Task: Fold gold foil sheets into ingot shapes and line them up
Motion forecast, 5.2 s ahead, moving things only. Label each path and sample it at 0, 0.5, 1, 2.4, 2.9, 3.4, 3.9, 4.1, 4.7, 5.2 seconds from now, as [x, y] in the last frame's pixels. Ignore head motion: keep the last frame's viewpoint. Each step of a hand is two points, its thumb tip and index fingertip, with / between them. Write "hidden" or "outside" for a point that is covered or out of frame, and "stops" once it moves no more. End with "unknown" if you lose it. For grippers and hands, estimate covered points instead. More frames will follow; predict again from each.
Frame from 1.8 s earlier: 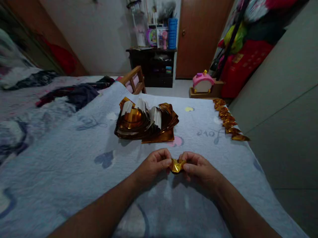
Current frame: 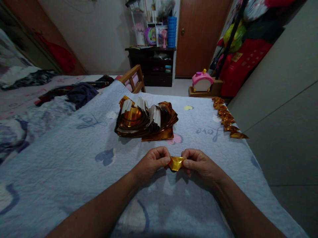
folded gold foil ingot: [176, 164] [176, 161] [178, 151] [228, 141] [239, 143] stops
left hand: [172, 159]/[168, 162] [171, 156]/[168, 157] [167, 156]/[174, 158] [165, 155]/[173, 153] [165, 156]/[172, 155] stops
right hand: [183, 163]/[184, 164] [184, 160]/[184, 156] [184, 150]/[184, 149] [239, 142]/[235, 140] [251, 147]/[249, 145] [248, 145]/[247, 145] [245, 143]/[241, 140] [249, 144]/[243, 140] [242, 142]/[237, 139] [246, 144]/[241, 139]

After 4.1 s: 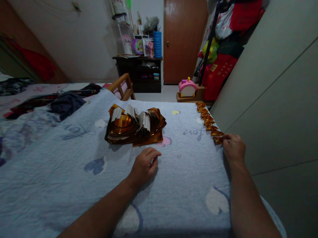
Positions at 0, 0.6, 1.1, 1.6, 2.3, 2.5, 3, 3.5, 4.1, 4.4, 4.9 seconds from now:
left hand: [155, 158]/[161, 157] [155, 158]/[161, 157] [154, 159]/[161, 157] [147, 147]/[149, 147] [138, 141]/[137, 136] [141, 147]/[141, 136] [128, 119]/[130, 113] [130, 118]/[132, 117] [128, 116]/[127, 115] stops
right hand: [226, 140]/[222, 137] [221, 139]/[217, 137] [224, 140]/[220, 136] [207, 139]/[204, 138] [161, 153]/[158, 153] stops

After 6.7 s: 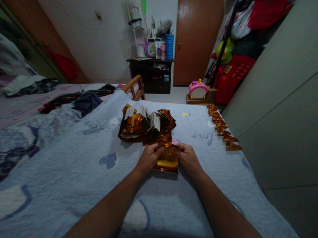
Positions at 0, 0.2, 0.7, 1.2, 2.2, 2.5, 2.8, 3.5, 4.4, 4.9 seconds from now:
gold foil sheet: [167, 159] [168, 159] [167, 153] [167, 152] [167, 150] [169, 153] [173, 150] [172, 149] [185, 140] [180, 140]
left hand: [167, 148]/[169, 149] [168, 148]/[168, 147] [165, 144]/[167, 146] [163, 144]/[164, 145] [164, 144]/[165, 145] [167, 149]/[166, 144] [165, 151]/[164, 146] [156, 142]/[156, 147] [154, 148]/[156, 145] [153, 155]/[159, 151]
right hand: [170, 148]/[170, 153] [169, 149]/[169, 151] [174, 143]/[169, 149] [177, 141]/[172, 144] [176, 147]/[175, 145] [175, 145]/[175, 147] [177, 143]/[179, 146] [178, 142]/[178, 143] [191, 140]/[190, 136] [186, 146]/[185, 139]

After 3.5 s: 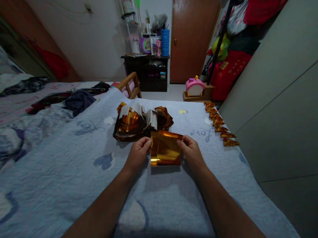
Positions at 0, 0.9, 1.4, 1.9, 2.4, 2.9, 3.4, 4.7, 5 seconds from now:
gold foil sheet: [169, 147] [183, 138] [178, 138] [175, 142] [169, 145] [170, 159] [175, 158] stops
gold foil sheet: [154, 152] [158, 147] [156, 147] [138, 144] [133, 148] stops
left hand: [153, 140]/[153, 146] [151, 147]/[153, 144] [150, 154]/[156, 150] [137, 155]/[143, 155] [163, 162]/[170, 144] [164, 165]/[166, 167] [169, 157]/[172, 149] [166, 154]/[168, 149] [166, 154]/[166, 147]
right hand: [176, 140]/[175, 141] [188, 137]/[187, 134] [184, 143]/[183, 137] [181, 150]/[175, 144] [177, 152]/[170, 151] [175, 162]/[168, 163] [178, 157]/[179, 160] [183, 151]/[182, 155] [183, 151]/[182, 154]

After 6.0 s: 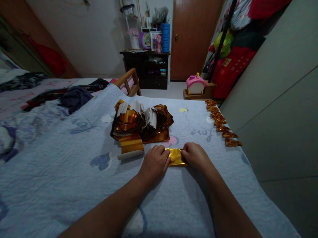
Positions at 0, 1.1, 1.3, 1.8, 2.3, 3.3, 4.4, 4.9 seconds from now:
left hand: [169, 158]/[169, 155] [172, 160]/[174, 160] [172, 159]/[174, 159] [172, 160]/[173, 160] [171, 162]/[172, 160] [167, 162]/[174, 155] [165, 162]/[173, 156] [171, 168]/[173, 163]
right hand: [184, 152]/[182, 155] [184, 150]/[182, 154] [183, 150]/[182, 154] [184, 150]/[183, 149] [184, 150]/[184, 152] [167, 161]/[174, 154] [192, 161]/[185, 144] [179, 166]/[179, 159]

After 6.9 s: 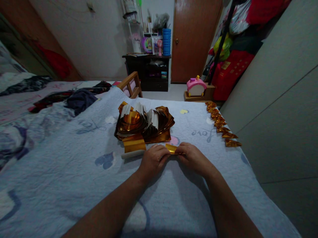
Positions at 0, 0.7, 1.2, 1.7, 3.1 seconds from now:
left hand: [170, 155]/[172, 155] [168, 160]/[169, 162] [169, 158]/[169, 161] [168, 155]/[166, 161] [167, 157]/[165, 160]

